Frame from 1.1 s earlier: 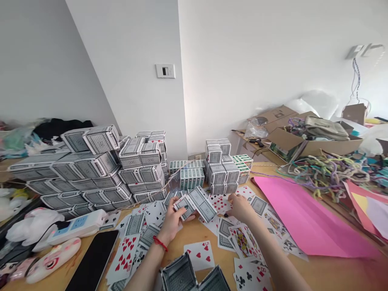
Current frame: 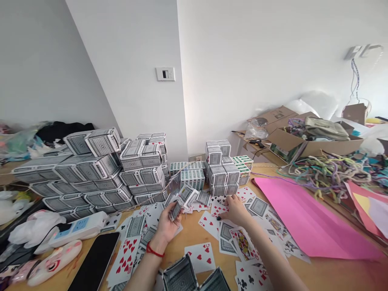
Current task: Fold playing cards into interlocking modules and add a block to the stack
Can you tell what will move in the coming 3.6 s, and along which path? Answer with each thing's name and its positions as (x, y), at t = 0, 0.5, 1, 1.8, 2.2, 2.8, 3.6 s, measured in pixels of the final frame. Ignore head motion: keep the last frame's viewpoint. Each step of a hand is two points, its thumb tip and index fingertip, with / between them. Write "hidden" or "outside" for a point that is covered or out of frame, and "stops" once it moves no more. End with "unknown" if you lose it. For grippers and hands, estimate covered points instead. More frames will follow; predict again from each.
interlocked playing-card module: (183, 200) (186, 194) (189, 194) (189, 194) (192, 196) (195, 200) (190, 194)
folded red-suit playing card: (218, 205) (213, 202) (202, 213) (202, 210) (202, 214) (204, 217) (202, 203)
left hand: (176, 204)/(176, 205) (179, 206)/(177, 204) (184, 207)/(183, 202) (183, 207)/(180, 203) (186, 208)/(183, 201) (188, 209)/(184, 197) (185, 205)/(182, 198)
right hand: (221, 216)/(226, 205) (218, 203)/(215, 208) (206, 214)/(206, 215) (207, 213)/(210, 215) (205, 217)/(204, 218) (209, 220)/(207, 223) (206, 202)/(209, 209)

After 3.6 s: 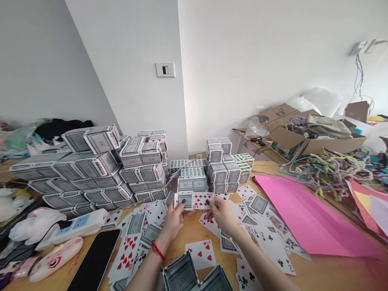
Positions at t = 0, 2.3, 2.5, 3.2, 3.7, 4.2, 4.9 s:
interlocked playing-card module: (191, 192) (193, 194) (195, 196) (199, 198) stops
folded red-suit playing card: (203, 200) (201, 206) (201, 208) (199, 210) stops
left hand: (185, 203)/(182, 195) (186, 204)/(183, 193) (188, 204)/(185, 194) (189, 207)/(189, 196) (193, 209)/(193, 198) stops
right hand: (207, 200)/(210, 207) (205, 208)/(211, 212) (203, 209)/(207, 214) (200, 210)/(200, 217) (200, 211)/(201, 224) (203, 207)/(206, 215) (204, 210)/(207, 217)

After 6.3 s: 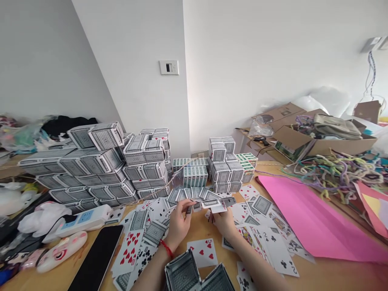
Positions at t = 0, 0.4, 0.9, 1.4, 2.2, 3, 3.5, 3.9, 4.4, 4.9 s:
interlocked playing-card module: (212, 204) (210, 212) (212, 209) (212, 204) (203, 195) (206, 216) (206, 220) stops
folded red-suit playing card: hidden hidden hidden hidden (199, 204) (211, 204) stops
left hand: (191, 210)/(192, 204) (189, 213)/(187, 211) (188, 211)/(188, 208) (190, 206)/(189, 209) (191, 205)/(190, 206) (188, 205)/(194, 200) stops

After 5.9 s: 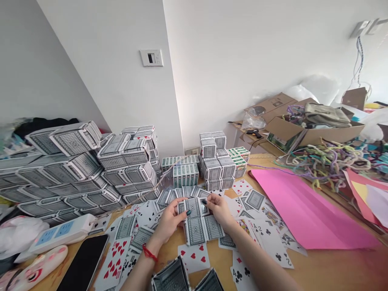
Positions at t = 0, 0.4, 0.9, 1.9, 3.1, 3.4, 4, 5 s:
interlocked playing-card module: (199, 223) (198, 226) (200, 226) (192, 223) (192, 224) (192, 225) (191, 226) (191, 231)
folded red-suit playing card: (203, 207) (201, 208) (204, 206) (204, 198) (202, 206) (202, 206) (200, 208) (196, 213)
right hand: (204, 201)/(209, 204) (201, 203)/(206, 206) (207, 200)/(210, 203) (210, 196)/(211, 198) (209, 203)/(213, 208) (209, 203)/(213, 209) (205, 204)/(210, 210) (198, 210)/(202, 217)

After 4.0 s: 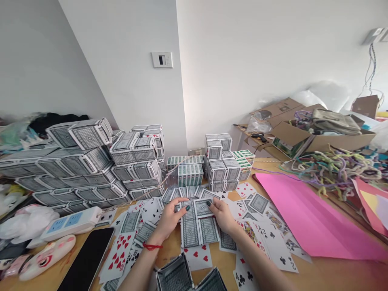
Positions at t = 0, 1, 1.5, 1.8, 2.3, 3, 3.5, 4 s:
interlocked playing-card module: (195, 225) (194, 229) (194, 231) (194, 231) (201, 216) (196, 196) (196, 196) (192, 193)
folded red-suit playing card: (203, 208) (199, 213) (198, 213) (198, 214) hidden hidden hidden hidden
left hand: (187, 207)/(189, 201) (189, 209)/(190, 205) (190, 209)/(191, 206) (190, 207)/(190, 205) (185, 205)/(188, 193) (188, 206)/(190, 201) (189, 208)/(191, 202) (192, 208)/(191, 205)
right hand: (208, 204)/(213, 210) (202, 209)/(205, 216) (199, 209)/(201, 216) (198, 210)/(202, 217) (204, 205)/(203, 203) (201, 208)/(208, 216) (200, 212)/(198, 204) (203, 207)/(202, 216)

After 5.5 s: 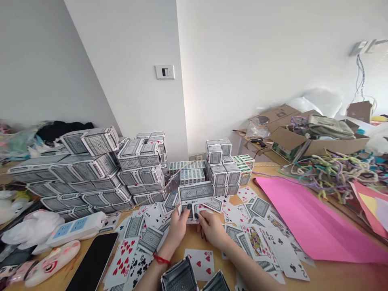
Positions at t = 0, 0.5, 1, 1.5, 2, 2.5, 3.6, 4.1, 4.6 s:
interlocked playing-card module: (196, 200) (195, 200) (200, 218) (201, 220) (202, 220) (193, 202) (181, 205) stops
folded red-suit playing card: (213, 205) (213, 205) (213, 205) (213, 205) (213, 205) (213, 205) (209, 201) (208, 203) (205, 206)
left hand: (190, 208)/(191, 204) (184, 207)/(181, 201) (186, 208)/(186, 203) (189, 213)/(188, 210) (189, 214)/(187, 210) (183, 207)/(178, 195) (184, 211)/(180, 215) (186, 209)/(185, 208) (186, 208)/(184, 210)
right hand: (198, 217)/(200, 228) (207, 213)/(205, 220) (206, 211)/(202, 205) (206, 211)/(204, 203) (209, 208)/(204, 203) (209, 209)/(204, 203) (211, 208)/(212, 201) (214, 204)/(211, 210) (211, 207)/(211, 211)

